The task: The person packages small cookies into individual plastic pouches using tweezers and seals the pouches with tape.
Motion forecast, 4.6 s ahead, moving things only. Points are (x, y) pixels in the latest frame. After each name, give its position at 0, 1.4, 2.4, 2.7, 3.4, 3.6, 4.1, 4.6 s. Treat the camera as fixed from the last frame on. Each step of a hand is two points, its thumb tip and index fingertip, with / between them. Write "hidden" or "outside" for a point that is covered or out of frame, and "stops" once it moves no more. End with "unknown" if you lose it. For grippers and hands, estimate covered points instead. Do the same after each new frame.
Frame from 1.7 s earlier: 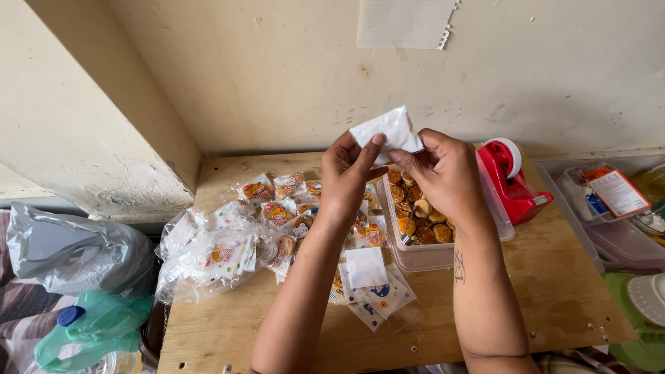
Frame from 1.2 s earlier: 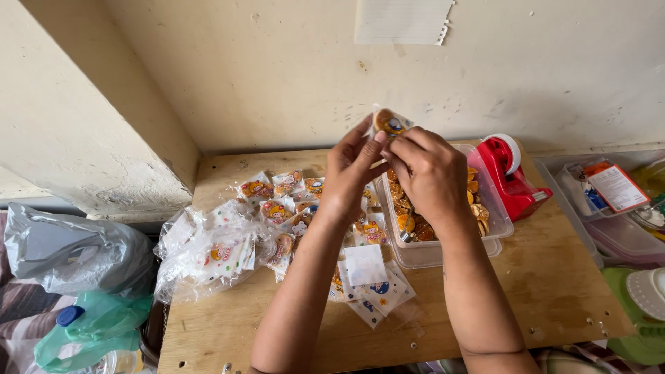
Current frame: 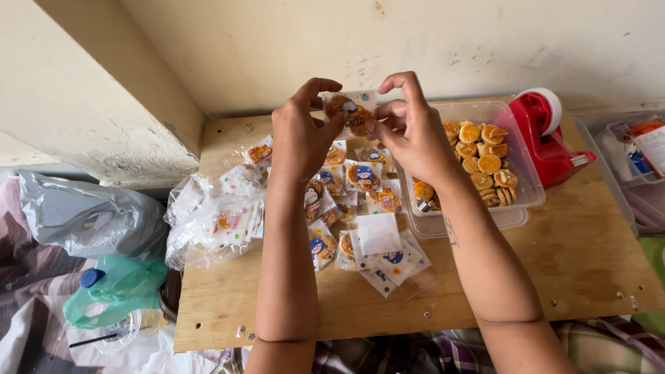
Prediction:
filled cookie pouch with cartoon print: (350, 110) (332, 150) (332, 147) (335, 141) hidden hidden hidden (340, 129)
white pouch with bunny print: (378, 233) (378, 233) hidden hidden (395, 120) (409, 117) (419, 125) (408, 109)
left hand: (342, 116)/(338, 87) (323, 161)/(321, 149) (321, 151)/(323, 156) (322, 151)/(324, 154) (395, 160)/(390, 121) (399, 116)/(403, 113) (407, 124)/(399, 127) (409, 111)/(403, 110)
right hand: (369, 122)/(380, 92) (348, 186)/(342, 189) (352, 228)/(362, 238) (364, 213)/(363, 218) (416, 119)/(412, 112) (425, 117)/(420, 102) (425, 118)/(420, 111) (432, 123)/(436, 104)

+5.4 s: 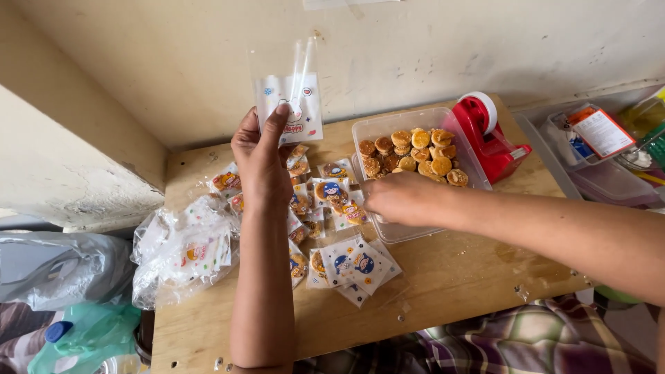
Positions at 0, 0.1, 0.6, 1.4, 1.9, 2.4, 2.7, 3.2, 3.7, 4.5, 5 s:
white pouch with bunny print: (289, 106) (288, 105) (313, 112) (343, 126) (338, 125) (329, 124) (327, 126) (327, 126) (325, 127) (346, 176) (339, 182)
metal tweezers: (397, 185) (399, 183) (406, 173) (469, 158) (459, 151) (462, 129) (453, 134) (453, 140) (449, 132) (436, 149) (411, 148)
round golden cookie: hidden hidden hidden (438, 135) (438, 135) (438, 135) (438, 135) (438, 135) (435, 133) (414, 144) (381, 146)
left hand: (286, 106)/(286, 109) (283, 108)/(283, 106) (321, 120)/(315, 115) (339, 125)/(341, 132) (333, 125)/(333, 133) (325, 127)/(325, 128) (327, 125)/(325, 134) (328, 124)/(327, 134) (326, 127)/(327, 136) (344, 175)/(349, 180) (337, 186)/(342, 189)
right hand: (388, 222)/(384, 213) (406, 210)/(400, 207) (423, 194)/(414, 167) (481, 157)/(487, 159) (475, 147)/(475, 152) (468, 134)/(471, 124) (468, 147)/(467, 136) (469, 148)/(470, 144) (467, 138)/(472, 134) (447, 154)/(451, 143) (425, 151)/(432, 147)

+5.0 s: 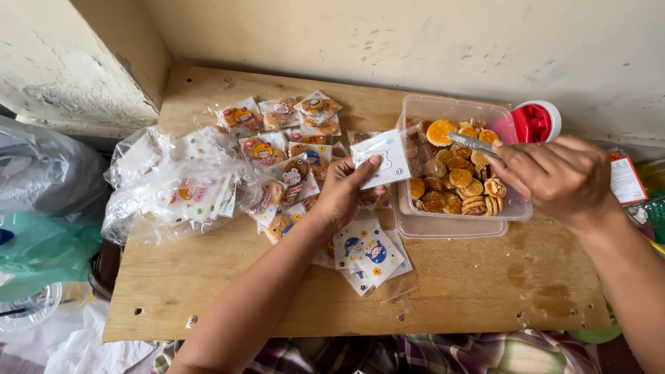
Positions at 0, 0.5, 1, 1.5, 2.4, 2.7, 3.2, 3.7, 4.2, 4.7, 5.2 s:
white pouch with bunny print: (380, 158) (385, 168) (390, 175) (395, 178) (392, 172) (388, 176) (377, 164) (387, 164) (385, 158) stops
metal tweezers: (475, 144) (458, 171) (457, 173) (453, 177) (422, 183) (429, 188) (511, 128) (510, 130) (508, 118) (500, 125) (501, 132)
round golden cookie: (442, 132) (424, 162) (420, 166) (418, 172) hidden hidden (371, 179) (380, 178) stops
left hand: (377, 162)/(379, 166) (382, 167)/(387, 172) (389, 174)/(392, 181) (393, 180)/(397, 182) (393, 171)/(394, 175) (390, 170)/(393, 175) (368, 156)/(372, 166) (384, 169)/(380, 172) (378, 165)/(378, 172) stops
right hand: (490, 152)/(502, 150) (477, 180)/(484, 170) (477, 182)/(479, 175) (479, 177)/(476, 176) (443, 188)/(444, 182) (438, 186)/(438, 176) (521, 141)/(531, 119) (526, 129)/(543, 136) (522, 129)/(535, 122) (514, 119)/(517, 122) (518, 120)/(527, 130)

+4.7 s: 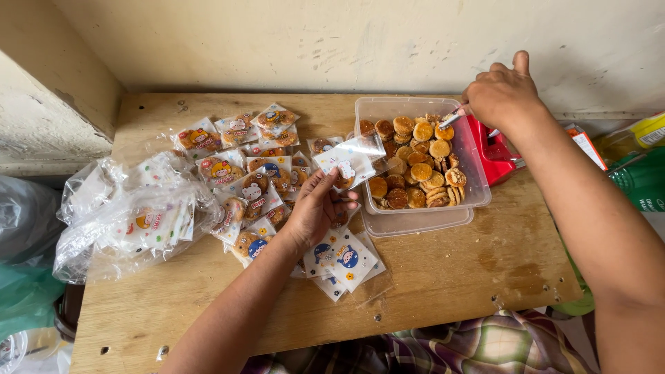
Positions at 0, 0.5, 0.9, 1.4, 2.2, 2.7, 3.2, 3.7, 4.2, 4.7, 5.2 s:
metal tweezers: (453, 118) (456, 125) (455, 115) (420, 114) (396, 124) (380, 132) (367, 140) (359, 148) (357, 150) (371, 127) (372, 149)
round golden cookie: (445, 132) (442, 132) (441, 125) (400, 124) (372, 134) (357, 145) (345, 150) (335, 157) stops
left hand: (337, 172)/(339, 177) (337, 172)/(339, 176) (337, 171)/(339, 177) (328, 167)/(332, 175) (338, 169)/(342, 165) (345, 174)/(348, 165) (347, 175)/(348, 166) (348, 168)/(350, 171) (352, 169)/(349, 181) (340, 170)/(341, 179) (340, 170)/(343, 169)
right hand: (464, 111)/(469, 114) (469, 111)/(480, 120) (463, 105)/(469, 104) (435, 111)/(435, 103) (411, 119)/(403, 112) (394, 127)/(389, 121) (381, 134)/(376, 127) (371, 138)/(371, 137) (368, 139)/(368, 136) (385, 126)/(382, 122) (409, 142)/(414, 141)

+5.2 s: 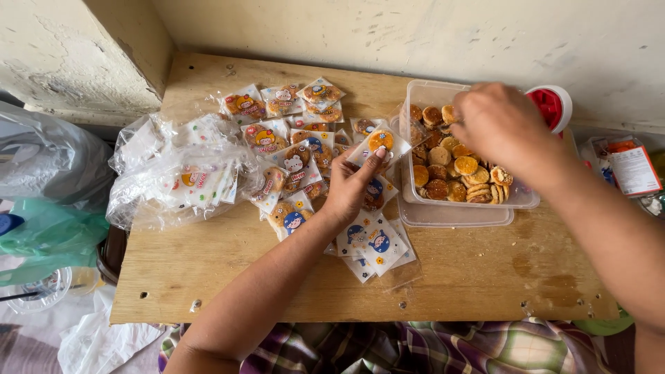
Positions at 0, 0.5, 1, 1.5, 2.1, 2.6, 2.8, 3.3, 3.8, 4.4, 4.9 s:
white pouch with bunny print: (378, 150) (386, 152) (386, 151) (387, 142) (395, 142) (399, 141) (399, 146) (416, 156) stops
metal tweezers: (421, 135) (419, 159) (427, 178) (427, 178) (427, 178) (427, 178) (427, 178) hidden hidden hidden hidden
piece of clear tape: hidden hidden hidden hidden hidden hidden hidden hidden hidden (572, 162) (583, 172)
left hand: (385, 152)/(387, 152) (390, 152)/(384, 145) (382, 145)/(384, 142) (377, 147)/(383, 136) (378, 147)/(387, 140) (385, 152)/(383, 159) (390, 156)/(380, 168) (406, 170)/(386, 142) (403, 176)/(391, 149) (403, 175)/(409, 169) (404, 176)/(412, 169)
right hand: (460, 131)/(465, 131) (419, 176)/(421, 138) (407, 146)/(407, 140) (406, 137)/(401, 136) (413, 135)/(412, 134) (416, 145)/(420, 149) (421, 149)/(427, 157) (435, 168)/(450, 162) (517, 130)/(516, 128) (576, 155)/(575, 159) (590, 178)/(585, 187)

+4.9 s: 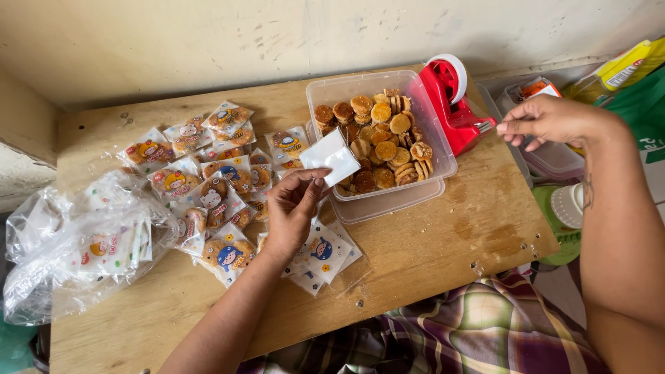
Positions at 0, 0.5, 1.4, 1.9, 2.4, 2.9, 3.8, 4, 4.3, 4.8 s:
white pouch with bunny print: (329, 159) (330, 160) (281, 153) (273, 150) stops
piece of clear tape: (495, 127) (489, 146) (281, 159) (268, 146) (268, 144) (269, 146) hidden hidden hidden hidden
left hand: (320, 181)/(328, 172) (322, 182)/(330, 174) (282, 162)/(260, 153) (266, 162)/(244, 149) (263, 162)/(244, 150) (261, 162)/(241, 151) (262, 160)/(232, 147) (269, 159)/(245, 142) (270, 158)/(268, 145) (271, 159)/(268, 151)
right hand: (501, 131)/(501, 139) (491, 147)/(490, 153) (289, 161)/(293, 159) (274, 141)/(275, 135) (275, 139)/(278, 139) (273, 144)/(277, 141) (268, 151)/(266, 136) (267, 152)/(268, 141) (268, 146)/(269, 137) (272, 150)/(263, 106)

